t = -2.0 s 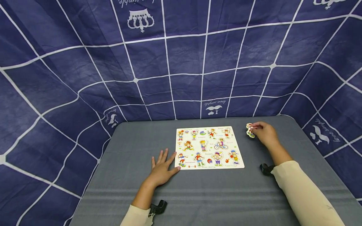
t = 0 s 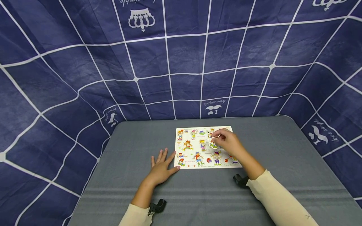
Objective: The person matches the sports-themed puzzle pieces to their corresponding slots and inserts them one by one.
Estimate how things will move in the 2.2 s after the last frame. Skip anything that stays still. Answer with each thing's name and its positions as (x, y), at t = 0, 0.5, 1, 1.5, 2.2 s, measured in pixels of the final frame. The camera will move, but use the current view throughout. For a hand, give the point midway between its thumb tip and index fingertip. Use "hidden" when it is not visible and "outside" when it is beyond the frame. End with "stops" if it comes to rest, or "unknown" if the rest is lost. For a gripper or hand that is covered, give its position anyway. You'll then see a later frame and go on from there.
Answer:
small sports figure puzzle piece: (213, 143) (201, 148) (191, 154) (183, 159) (181, 160)
right hand: (211, 140) (199, 145) (187, 152) (181, 157) (179, 159)

